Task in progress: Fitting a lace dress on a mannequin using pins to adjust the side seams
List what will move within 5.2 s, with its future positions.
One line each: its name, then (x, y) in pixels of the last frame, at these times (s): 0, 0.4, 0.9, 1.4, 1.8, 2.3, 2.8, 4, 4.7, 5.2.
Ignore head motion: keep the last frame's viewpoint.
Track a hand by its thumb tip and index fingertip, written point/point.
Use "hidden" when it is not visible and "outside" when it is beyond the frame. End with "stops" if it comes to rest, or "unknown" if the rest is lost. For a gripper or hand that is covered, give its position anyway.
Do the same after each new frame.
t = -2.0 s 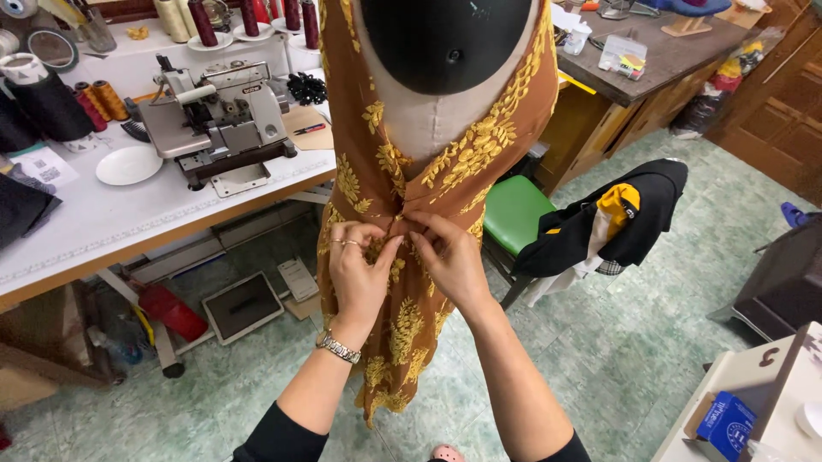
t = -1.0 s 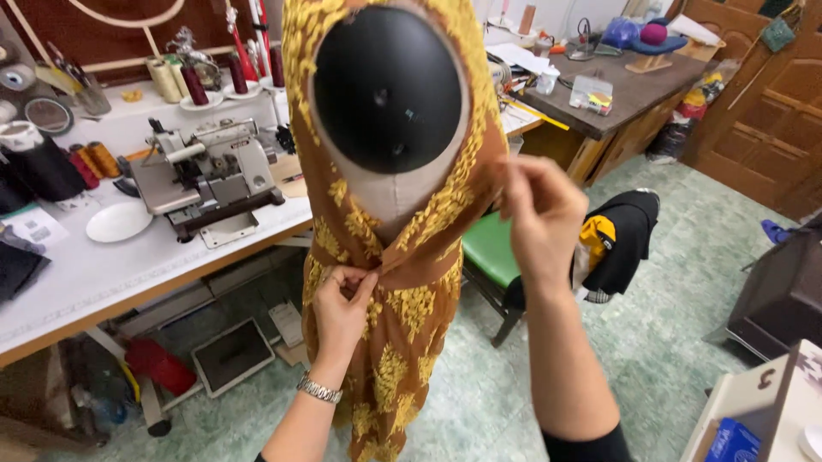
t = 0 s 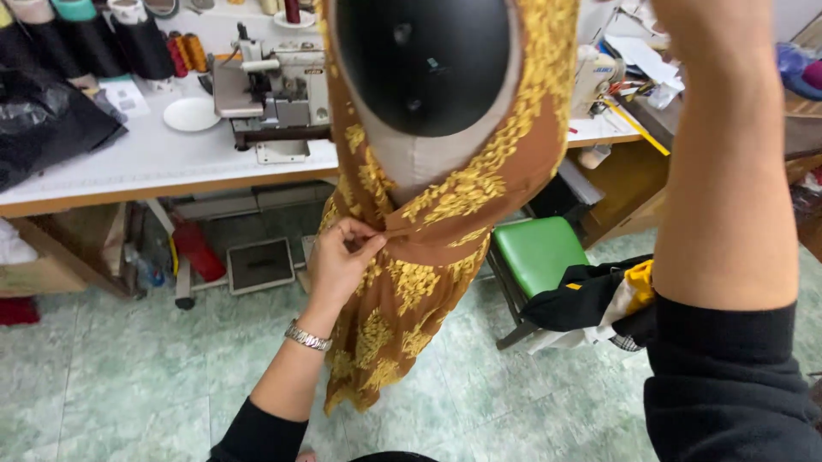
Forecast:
brown dress with gold lace: (417, 237) (401, 249) (377, 245) (378, 248) (376, 245) (378, 245) (379, 243) (381, 247) (366, 261) (335, 277)
left hand: (385, 240)/(373, 235) (381, 244)/(359, 237) (377, 244)/(361, 242) (372, 243)/(357, 244) (367, 253)/(351, 253) (367, 249)/(352, 248) (364, 248)/(356, 244) (361, 247)/(359, 242) (346, 241)/(337, 233) (365, 186)/(372, 191)
right hand: outside (449, 245)/(448, 252) (392, 260)/(392, 264) (393, 259)/(393, 266) (386, 258)/(386, 267) (383, 257)/(387, 256) (392, 259)/(391, 261) (394, 260)/(396, 260) (415, 259)/(413, 251) (399, 248)/(385, 214)

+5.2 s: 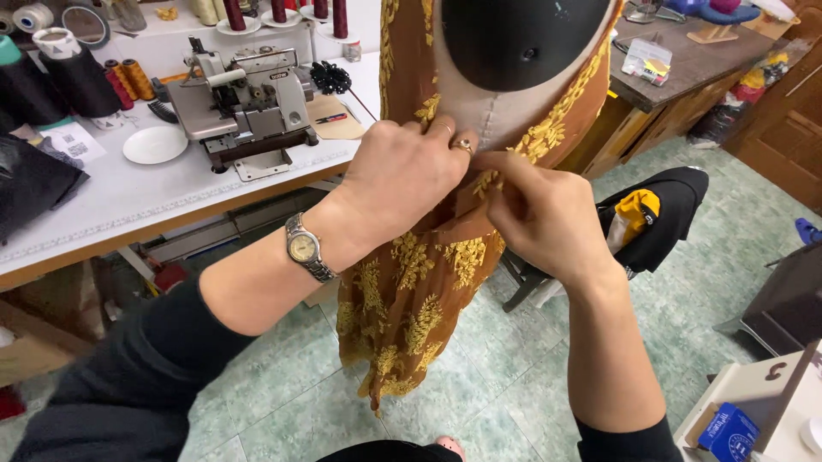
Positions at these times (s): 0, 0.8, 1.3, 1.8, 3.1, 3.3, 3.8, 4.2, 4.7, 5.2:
brown dress with gold lace: (434, 237) (446, 232) (451, 223) (449, 220) (500, 177) (513, 171) (531, 163) (514, 182) (463, 209) (450, 216)
left hand: (444, 145)/(450, 149) (494, 132)/(493, 141) (454, 146)/(470, 142) (458, 167)/(472, 143) (462, 143)/(462, 143) (465, 142)/(463, 144) (467, 142)/(466, 148) (466, 147)/(463, 152) (449, 150)/(451, 156) (453, 146)/(456, 133)
right hand: (492, 193)/(478, 163) (501, 195)/(485, 184) (492, 183)/(480, 168) (487, 169)/(493, 137) outside outside outside outside (549, 171)/(549, 173) (502, 172)/(504, 174)

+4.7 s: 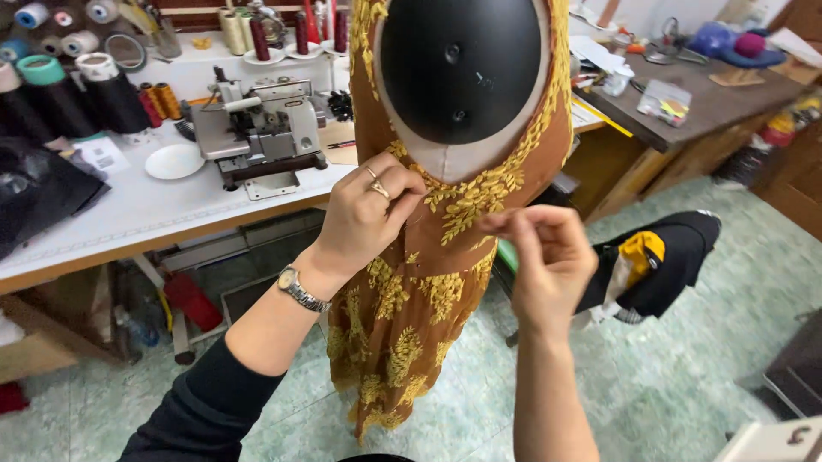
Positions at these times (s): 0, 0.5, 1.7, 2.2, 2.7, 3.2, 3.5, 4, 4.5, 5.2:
brown dress with gold lace: (430, 244) (414, 250) (400, 255) (398, 254) (400, 253) (401, 251) (402, 251) (399, 248) (398, 253) (426, 253)
left hand: (420, 186)/(420, 193) (422, 183)/(422, 172) (429, 200)/(415, 195) (426, 204)/(425, 197) (413, 194)/(415, 198) (414, 189)/(415, 196) (414, 189)/(420, 205) (415, 193)/(419, 205) (401, 199)/(410, 203) (380, 258)/(395, 242)
right hand: (512, 212)/(513, 214) (472, 210)/(474, 212) (458, 220)/(465, 226) (450, 210)/(455, 217) (455, 203)/(455, 208) (461, 202)/(458, 206) (458, 199)/(457, 202) (446, 204)/(445, 202) (488, 242)/(487, 230) (470, 274)/(464, 270)

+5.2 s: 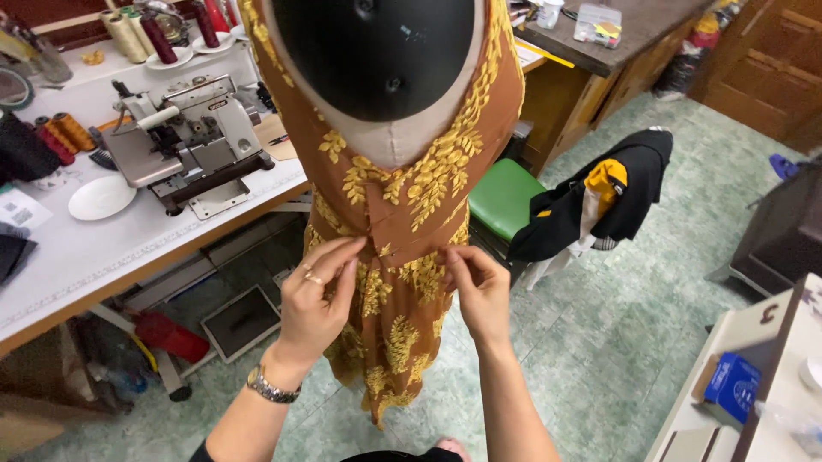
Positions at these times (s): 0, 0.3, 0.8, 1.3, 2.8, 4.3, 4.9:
brown dress with gold lace: (398, 237) (393, 219) (393, 219) (393, 219) (393, 219) (431, 142) (449, 131)
left hand: (349, 260)/(361, 239) (354, 282)/(344, 256) (411, 427)/(404, 404) outside (600, 233)/(586, 224) (512, 141)/(513, 146) (546, 137)/(531, 147)
right hand: (448, 251)/(441, 248) (474, 238)/(464, 241) (502, 280)/(492, 288) (574, 347)/(564, 354) (613, 187)/(607, 197) outside outside

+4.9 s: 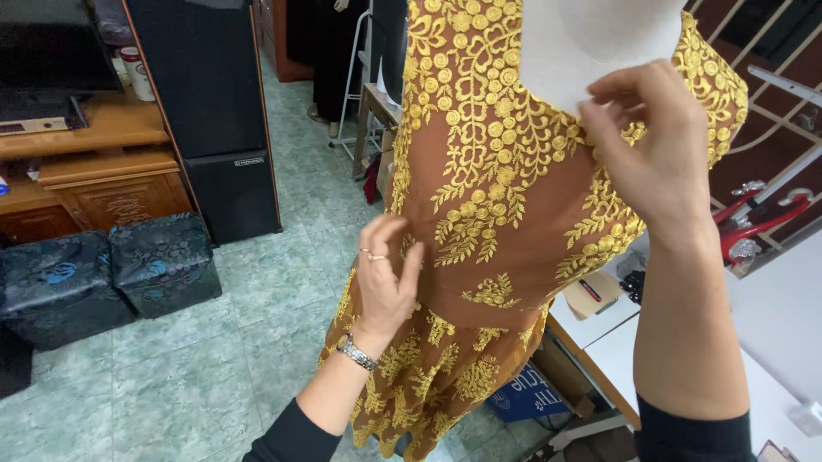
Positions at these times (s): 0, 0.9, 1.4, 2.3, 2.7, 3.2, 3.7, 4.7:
left hand: (421, 245)/(405, 220) (470, 244)/(446, 197) (607, 94)/(611, 81) (427, 19)/(404, 21) (424, 27)/(396, 18) (401, 107)/(391, 110) (403, 122)/(400, 131) (382, 103)/(395, 143)
right hand: (590, 105)/(594, 98) (578, 303)/(586, 288) (623, 284)/(626, 272) (748, 104)/(758, 116) (759, 104)/(762, 121) (683, 203)/(675, 202) (674, 202)/(663, 206) (706, 195)/(653, 221)

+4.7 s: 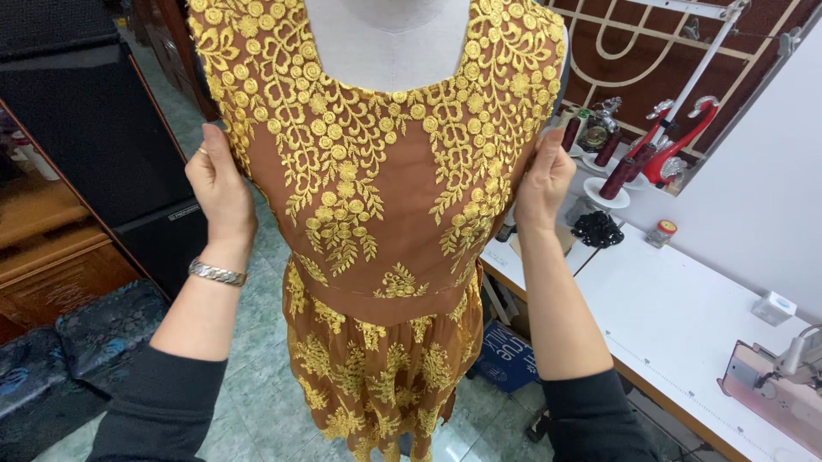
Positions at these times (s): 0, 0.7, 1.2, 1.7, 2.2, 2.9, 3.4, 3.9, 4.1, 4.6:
brown dress with gold lace: (388, 257) (388, 257) (388, 259) (389, 257) (386, 251) (400, 245) (429, 249) (442, 249) stops
left hand: (208, 129)/(241, 165) (209, 116)/(237, 157) (237, 139)/(241, 149) (241, 138)/(237, 143) (237, 141)/(232, 143) (257, 161)/(251, 158) (308, 208)/(281, 171) (518, 230)/(515, 212) (528, 209)/(524, 196) (530, 199)/(536, 192)
right hand: (561, 135)/(527, 173) (552, 126)/(517, 166) (531, 146)/(530, 152) (531, 144)/(534, 147) (529, 150)/(530, 153) (542, 154)/(543, 155) (552, 175)/(540, 173) (545, 202)/(542, 182) (539, 208)/(546, 181) (542, 199)/(546, 185)

